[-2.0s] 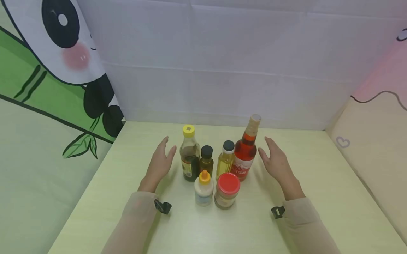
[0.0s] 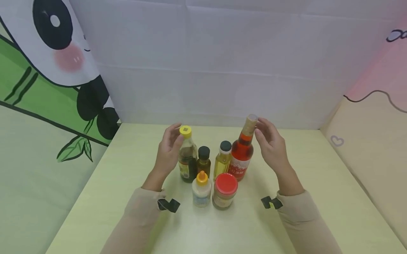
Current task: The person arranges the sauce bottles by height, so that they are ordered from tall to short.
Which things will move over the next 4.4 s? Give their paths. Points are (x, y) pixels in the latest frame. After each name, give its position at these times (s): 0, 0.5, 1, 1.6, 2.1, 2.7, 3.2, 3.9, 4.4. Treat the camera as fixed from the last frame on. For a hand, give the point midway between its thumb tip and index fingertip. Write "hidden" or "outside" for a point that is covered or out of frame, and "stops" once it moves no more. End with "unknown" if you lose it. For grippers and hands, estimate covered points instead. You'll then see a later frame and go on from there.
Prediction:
tall red sauce bottle: (241, 154) (241, 154) (241, 154) (241, 154) (241, 153) (241, 154) (241, 153) (237, 148) (233, 145)
right hand: (250, 125) (246, 120) (243, 118) (242, 120) (242, 119) (242, 117) (240, 115) (235, 111) (230, 108)

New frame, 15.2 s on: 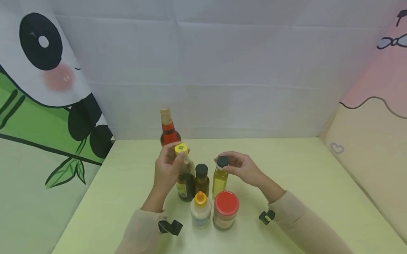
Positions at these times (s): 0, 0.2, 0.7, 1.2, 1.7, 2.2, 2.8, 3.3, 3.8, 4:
dark sauce bottle with yellow cap: (185, 174) (185, 174) (185, 174) (185, 174) (187, 171) (190, 165) (195, 158) (195, 153) (199, 145) (198, 143)
small yellow oil bottle with black cap: (220, 179) (220, 178) (220, 178) (220, 178) (222, 174) (224, 168) (227, 165) stops
left hand: (177, 148) (177, 148) (178, 149) (177, 148) (179, 146) (183, 141) (188, 132) (188, 127) (191, 119) (191, 117)
right hand: (214, 163) (214, 164) (215, 164) (214, 165) (215, 161) (218, 156) (220, 153) stops

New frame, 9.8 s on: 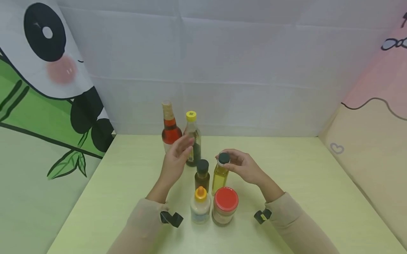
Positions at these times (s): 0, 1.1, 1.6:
left hand: (185, 142) (198, 160) (202, 162)

